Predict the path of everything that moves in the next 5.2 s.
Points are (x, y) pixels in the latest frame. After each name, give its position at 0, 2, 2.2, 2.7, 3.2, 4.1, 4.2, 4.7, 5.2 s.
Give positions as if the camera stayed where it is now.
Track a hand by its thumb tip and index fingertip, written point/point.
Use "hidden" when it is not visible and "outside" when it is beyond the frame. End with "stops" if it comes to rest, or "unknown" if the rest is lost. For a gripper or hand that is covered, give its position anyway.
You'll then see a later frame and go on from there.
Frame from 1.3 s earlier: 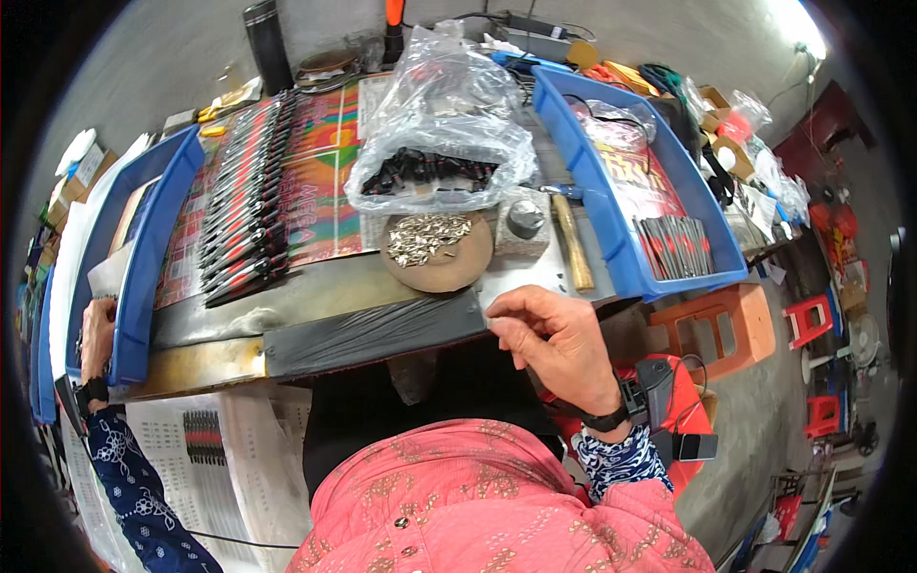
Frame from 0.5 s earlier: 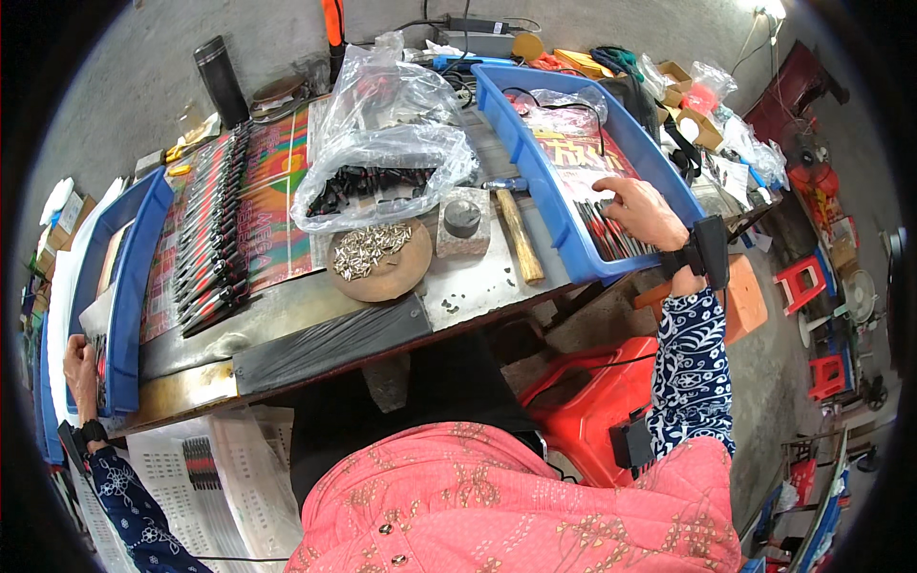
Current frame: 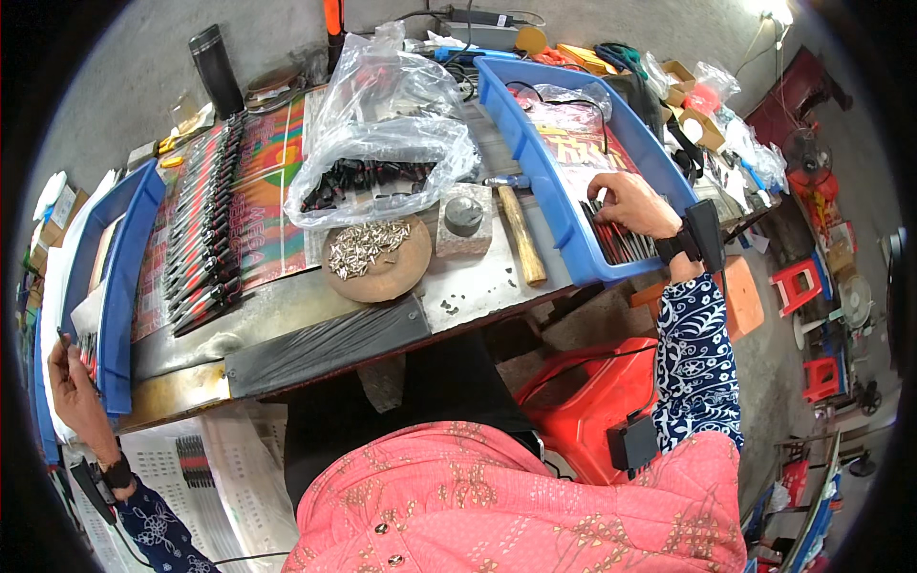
gray and red compass leg: (70, 348) (338, 420) (339, 414) (350, 414) (350, 416) (321, 365) (306, 351) (276, 297) (271, 269)
gray and red compass leg: (602, 223) (374, 405) (362, 410) (364, 411) (366, 412) (330, 366) (319, 348) (288, 294) (281, 266)
left hand: (70, 351)/(66, 338) (335, 400)/(339, 397) (337, 401)/(343, 396) (342, 403)/(349, 392) (343, 404)/(352, 395) (312, 345)/(323, 340) (296, 325)/(307, 317) (266, 260)/(278, 254) (259, 233)/(269, 223)
right hand: (601, 216)/(594, 195) (366, 417)/(342, 367) (353, 422)/(332, 369) (355, 422)/(338, 364) (357, 421)/(337, 367) (314, 372)/(301, 323) (299, 352)/(286, 305) (263, 299)/(259, 256) (256, 267)/(260, 243)

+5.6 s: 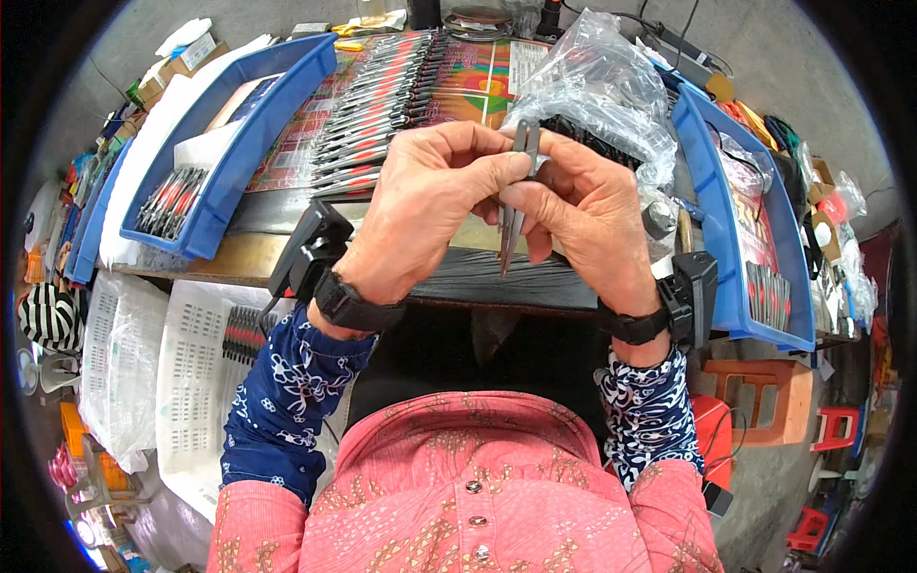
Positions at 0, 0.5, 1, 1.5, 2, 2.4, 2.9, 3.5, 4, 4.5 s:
wooden-handled hammer: (686, 245) (686, 245) (692, 245) (678, 243) (679, 241) (680, 240) (680, 239) (704, 243) (779, 205) (792, 193)
gray and red compass leg: (512, 193) (542, 244) (638, 161) (668, 153) (669, 153) (667, 153) (665, 153) (651, 180) (659, 184) (660, 184)
gray and red compass leg: (521, 198) (551, 251) (650, 191) (682, 171) (683, 171) (682, 171) (679, 171) (670, 182) (677, 185) (679, 185)
left hand: (522, 160)/(523, 155) (551, 222)/(559, 226) (663, 172)/(657, 169) (694, 161)/(690, 156) (693, 163)/(689, 159) (692, 163)/(689, 157) (689, 163)/(686, 157) (671, 188)/(669, 187) (679, 190)/(671, 191) (678, 191)/(671, 191)
right hand: (506, 185)/(500, 160) (545, 237)/(536, 181) (679, 261)/(700, 238) (661, 275)/(685, 252) (656, 276)/(684, 249) (655, 277)/(685, 249) (657, 275)/(684, 249) (698, 289)/(716, 261) (781, 248)/(789, 224) (801, 242)/(804, 217)

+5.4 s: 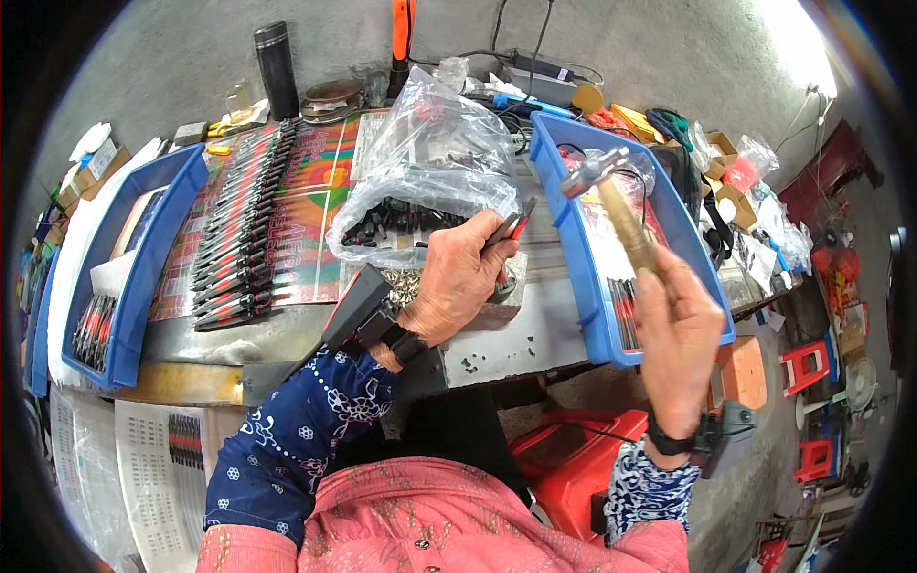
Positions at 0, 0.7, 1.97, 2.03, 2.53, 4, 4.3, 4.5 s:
wooden-handled hammer: (628, 229) (558, 290) (538, 314) stops
gray and red compass leg: (491, 242) (422, 276) (358, 411) (359, 409) (360, 425) stops
gray and red compass leg: (514, 236) (447, 264) (399, 412) (397, 409) (379, 422) (371, 427) stops
left hand: (514, 242)/(507, 246) (445, 281)/(445, 266) (368, 403)/(372, 398) (367, 407)/(369, 401) (361, 410)/(364, 403) stops
right hand: (644, 275)/(645, 252) (561, 315)/(570, 293) (392, 417)/(383, 374) (389, 420)/(381, 375) (371, 429)/(364, 374) (364, 437)/(356, 379) stops

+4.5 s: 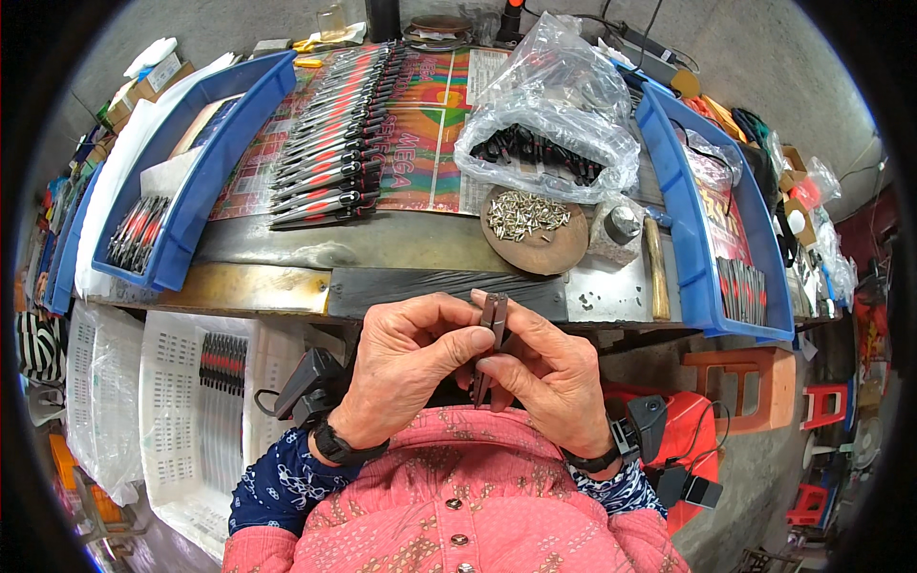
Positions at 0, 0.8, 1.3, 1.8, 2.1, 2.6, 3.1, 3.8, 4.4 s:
gray and red compass leg: (481, 348) (480, 348) (487, 283) (481, 190) (482, 191) (478, 232) (475, 313) (458, 292) (443, 288)
gray and red compass leg: (491, 351) (490, 350) (500, 288) (497, 197) (496, 197) (490, 236) (484, 319) (467, 293) (449, 292)
left hand: (481, 330)/(488, 325) (484, 327)/(486, 334) (499, 251)/(501, 251) (496, 153)/(503, 156) (502, 152)/(504, 155) (491, 205)/(492, 203) (505, 287)/(497, 288) (495, 291)/(485, 271) (475, 294)/(469, 269)
right hand: (482, 360)/(483, 292) (483, 360)/(478, 297) (490, 297)/(481, 223) (482, 197)/(470, 131) (485, 193)/(469, 138) (481, 236)/(470, 177) (511, 260)/(498, 246) (500, 263)/(500, 255) (534, 209)/(532, 209)

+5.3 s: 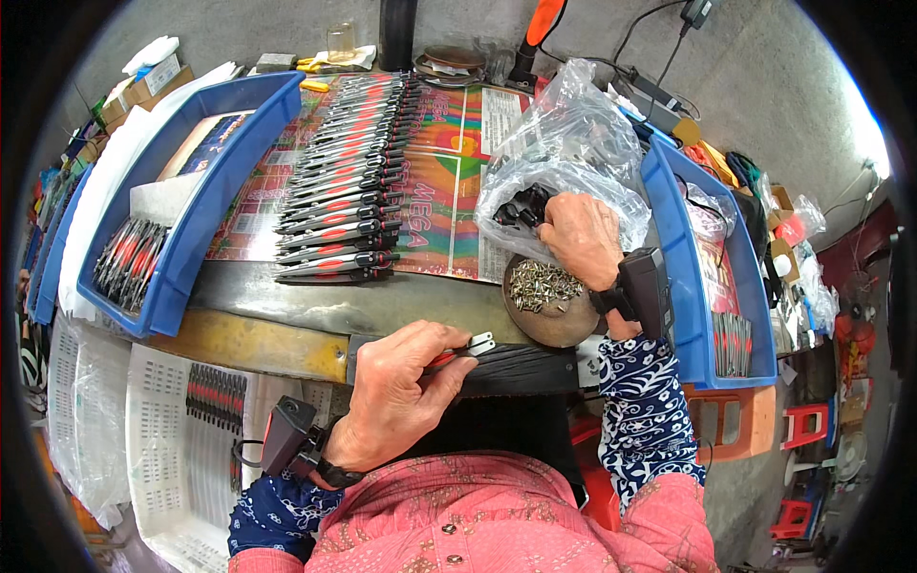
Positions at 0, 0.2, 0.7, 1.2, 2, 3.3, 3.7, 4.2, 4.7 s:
gray and red compass leg: (438, 355) (440, 356) (443, 369) (471, 411) (473, 424) (473, 432) (471, 438) stops
gray and red compass leg: (443, 361) (445, 362) (448, 376) (474, 417) (475, 430) (478, 437) (475, 442) stops
black plastic compass head: hidden hidden (533, 287) (544, 389) (537, 401) (508, 424) (510, 428) (506, 432) (498, 442)
left hand: (469, 362)/(464, 339) (470, 364)/(466, 341) (468, 377)/(463, 353) (491, 416)/(492, 395) (491, 432)/(494, 412) (489, 437)/(498, 418) (485, 446)/(491, 424) (484, 445)/(488, 428) (477, 452)/(483, 437)
right hand: (543, 225)/(556, 226) (531, 218)/(542, 215) (539, 298)/(540, 279) (548, 399)/(545, 374) (537, 410)/(535, 388) (517, 418)/(508, 412) (513, 435)/(507, 415) (509, 437)/(507, 418) (500, 448)/(497, 431)

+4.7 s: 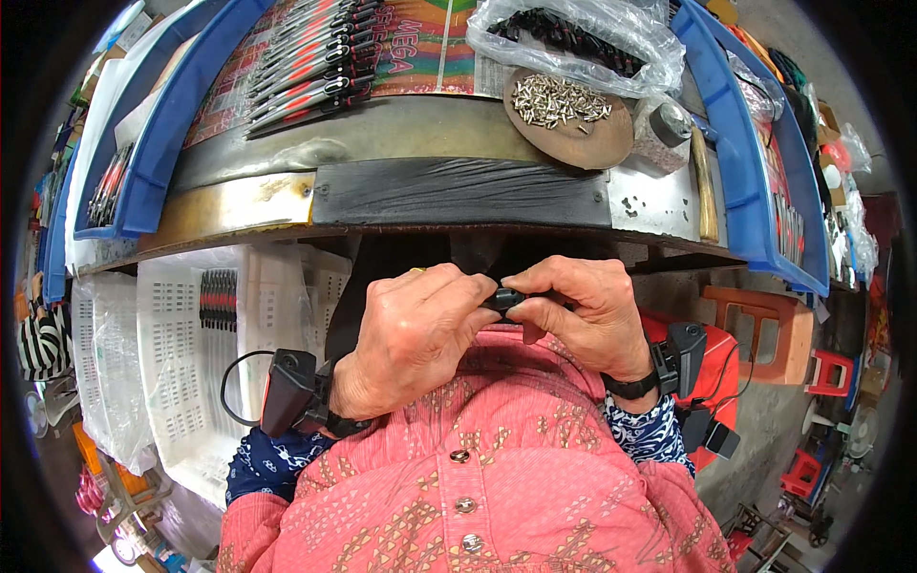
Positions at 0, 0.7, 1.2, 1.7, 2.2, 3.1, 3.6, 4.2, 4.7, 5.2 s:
gray and red compass leg: (469, 291) (473, 285) (459, 240) (448, 235) (453, 256) hidden hidden hidden hidden (447, 221)
gray and red compass leg: (474, 295) (478, 289) (464, 245) (453, 240) (458, 261) hidden hidden hidden hidden (454, 226)
black plastic compass head: (507, 298) (523, 274) (509, 230) (498, 224) (505, 240) (507, 257) (506, 256) (516, 247) (528, 216) (488, 210)
small silver rivet: hidden hidden hidden hidden (560, 199) (513, 248) hidden hidden hidden hidden
left hand: (482, 312)/(487, 289) (500, 289)/(506, 257) (481, 246)/(489, 215) (475, 245)/(469, 214) (482, 266)/(474, 236) (489, 282)/(490, 255) (481, 273)/(487, 246) (495, 264)/(503, 235) (493, 242)/(505, 213) (462, 236)/(462, 203)
right hand: (511, 306)/(507, 283) (527, 283)/(520, 256) (576, 167)/(595, 131) (567, 176)/(580, 141) (569, 205)/(575, 196) (528, 249)/(533, 236) (523, 242)/(512, 246) (523, 231)/(511, 240) (538, 207)/(535, 202) (553, 130)/(528, 101)

